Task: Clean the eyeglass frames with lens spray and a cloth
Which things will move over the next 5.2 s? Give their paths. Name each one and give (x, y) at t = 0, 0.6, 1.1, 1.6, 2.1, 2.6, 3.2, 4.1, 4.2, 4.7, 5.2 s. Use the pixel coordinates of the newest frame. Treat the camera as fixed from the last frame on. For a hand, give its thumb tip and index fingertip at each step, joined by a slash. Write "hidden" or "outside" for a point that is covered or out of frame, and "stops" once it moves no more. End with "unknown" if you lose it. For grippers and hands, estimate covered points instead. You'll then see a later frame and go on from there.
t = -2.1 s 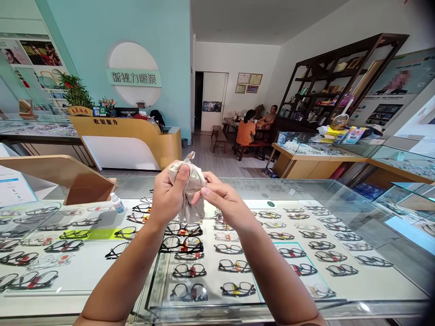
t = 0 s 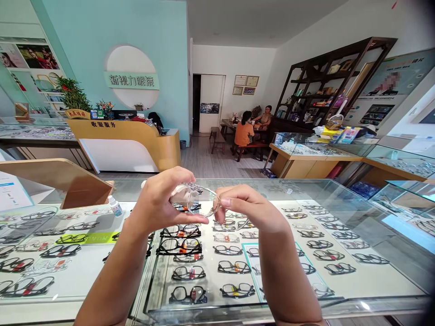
clear-framed eyeglasses: (203, 199) (201, 173) (202, 171) (207, 169) (207, 168) (206, 168) stops
beige cleaning cloth: (178, 194) (165, 182) (166, 182) (165, 181) (165, 181) (164, 180) (164, 181) (160, 183) stops
left hand: (206, 223)/(194, 185) (192, 192)/(160, 166) (191, 187)/(162, 166) (190, 181)/(173, 160) (190, 180)/(176, 158) (190, 179)/(177, 158) (189, 178)/(177, 158) (188, 180)/(169, 161) stops
right hand: (218, 200)/(220, 226) (220, 196)/(233, 163) (218, 188)/(232, 161) (220, 186)/(237, 160) (220, 186)/(237, 160) (221, 187)/(237, 162) (222, 187)/(237, 163) (223, 186)/(232, 164) (224, 183)/(229, 162) (225, 182)/(229, 157) (227, 182)/(240, 151)

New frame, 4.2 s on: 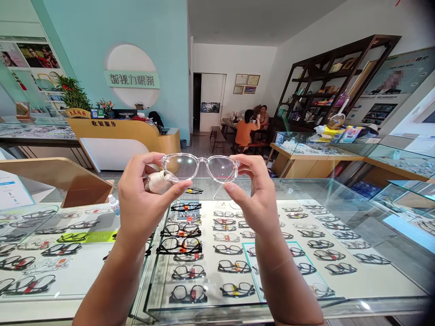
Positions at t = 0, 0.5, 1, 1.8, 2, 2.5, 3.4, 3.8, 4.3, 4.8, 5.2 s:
beige cleaning cloth: (158, 183) (158, 184) (160, 183) (159, 183) (159, 183) (158, 184) (159, 181) (166, 180) (168, 184) (170, 185) (167, 181)
left hand: (187, 180)/(167, 160) (187, 180)/(164, 157) (188, 179)/(167, 157) (189, 180)/(167, 159) (188, 180)/(167, 160) (189, 180)/(165, 158) (187, 176)/(163, 149) (193, 174)/(166, 144) (197, 174)/(164, 147) (198, 176)/(162, 148) (198, 181)/(162, 145)
right hand: (224, 182)/(230, 161) (225, 181)/(229, 156) (227, 181)/(240, 150) (228, 181)/(240, 154) (228, 181)/(240, 154) (227, 180)/(236, 154) (225, 178)/(240, 147) (223, 179)/(241, 149) (224, 179)/(240, 146) (224, 178)/(238, 148) (241, 174)/(242, 154)

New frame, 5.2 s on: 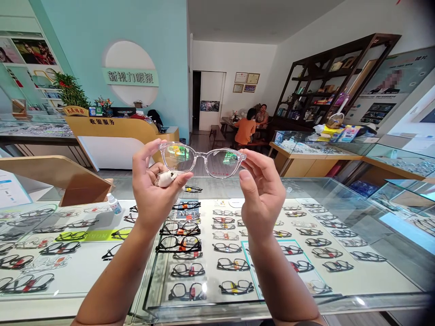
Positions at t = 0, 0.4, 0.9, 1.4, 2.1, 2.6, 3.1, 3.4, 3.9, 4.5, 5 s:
clear-framed eyeglasses: (201, 159) (203, 162) (212, 167) (214, 168) (211, 169) (202, 166) (199, 162) (201, 163) (210, 185) (213, 172) (200, 163)
beige cleaning cloth: (166, 179) (167, 181) (175, 184) (177, 184) (175, 187) (176, 191) (177, 191) (175, 187) (179, 186) (177, 182) (184, 194)
left hand: (198, 180)/(161, 143) (200, 184)/(161, 145) (207, 184)/(173, 150) (208, 184)/(177, 151) (207, 188)/(171, 154) (191, 177)/(164, 157) (189, 173)/(162, 158) (200, 182)/(161, 159) (206, 188)/(191, 158) (201, 177)/(188, 160) (206, 184)/(207, 178)
right hand: (241, 172)/(242, 152) (248, 169)/(247, 155) (254, 162)/(251, 159) (257, 163)/(250, 162) (252, 162)/(248, 162) (249, 163)/(243, 162) (249, 163)/(242, 164) (249, 164)/(244, 159) (229, 171)/(223, 172) (217, 176)/(214, 178) (209, 180)/(203, 178)

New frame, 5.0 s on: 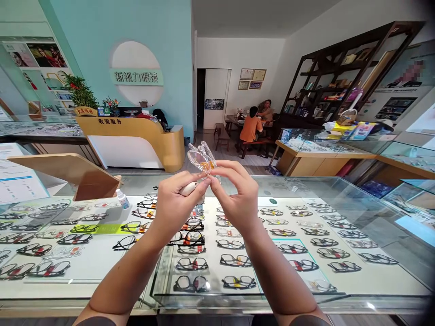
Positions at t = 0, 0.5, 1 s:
clear-framed eyeglasses: (203, 160) (175, 173) (162, 190)
beige cleaning cloth: (188, 189) (141, 196) hidden
left hand: (209, 180)/(210, 175) (169, 187)/(166, 190) (158, 191)/(160, 191)
right hand: (213, 177)/(206, 175) (190, 209)/(182, 199) (236, 262)/(235, 270)

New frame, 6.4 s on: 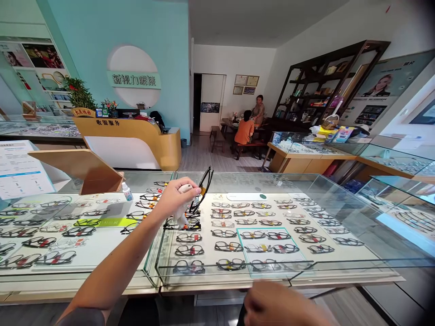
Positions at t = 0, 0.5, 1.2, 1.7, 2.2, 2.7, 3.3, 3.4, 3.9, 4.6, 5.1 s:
beige cleaning cloth: (182, 201) (181, 173) (181, 163) (178, 162) (183, 170) (167, 212) (96, 207) (96, 208) (84, 235) stops
black-framed eyeglasses with yellow tag: (202, 191) (200, 165) (197, 166) (192, 166) (199, 168) (190, 189) (210, 184) (209, 184) (209, 185) (203, 166) (192, 172)
small white lens spray bottle: (126, 192) (126, 192) (126, 192) (126, 192) (126, 192) (126, 192) (126, 192) (126, 192) (125, 189) (171, 163) (174, 167)
left hand: (201, 189)/(196, 194) (200, 164)/(195, 170) (195, 167)/(191, 174) (192, 164)/(189, 172) (198, 171)/(197, 175) (187, 191)/(186, 193) (98, 212)/(93, 216) (102, 211)/(96, 213) (134, 189)/(130, 191) (161, 143)/(176, 169) (170, 150)/(179, 171)

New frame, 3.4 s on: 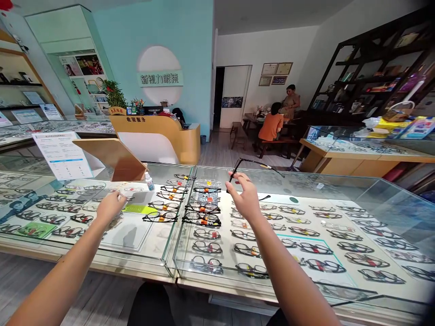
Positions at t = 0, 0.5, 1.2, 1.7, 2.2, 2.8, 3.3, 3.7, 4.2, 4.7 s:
beige cleaning cloth: (122, 193) (111, 216) (111, 216) (111, 216) (111, 216) (111, 216) (111, 216) (111, 216) (111, 216) (105, 215)
black-framed eyeglasses with yellow tag: (233, 178) (232, 180) (230, 154) (217, 161) (212, 163) (221, 153) (230, 171) (231, 177) stops
small white lens spray bottle: (149, 181) (147, 178) (194, 148) (196, 154) (197, 157) (197, 160) (141, 169) (141, 182) (144, 182) (147, 183)
left hand: (127, 197)/(123, 198) (156, 179)/(152, 180) (183, 126)/(198, 157) (193, 135)/(201, 161) (198, 142)/(197, 164) (209, 148)/(200, 171) (149, 167)/(145, 167) (147, 182)/(144, 180) (149, 184)/(145, 180) (132, 182)/(128, 181)
right hand: (226, 181)/(227, 175) (227, 182)/(224, 175) (223, 160)/(214, 161) (211, 164)/(202, 166) (207, 166)/(199, 169) (222, 151)/(213, 153) (232, 170)/(224, 168) (232, 178)/(225, 176) stops

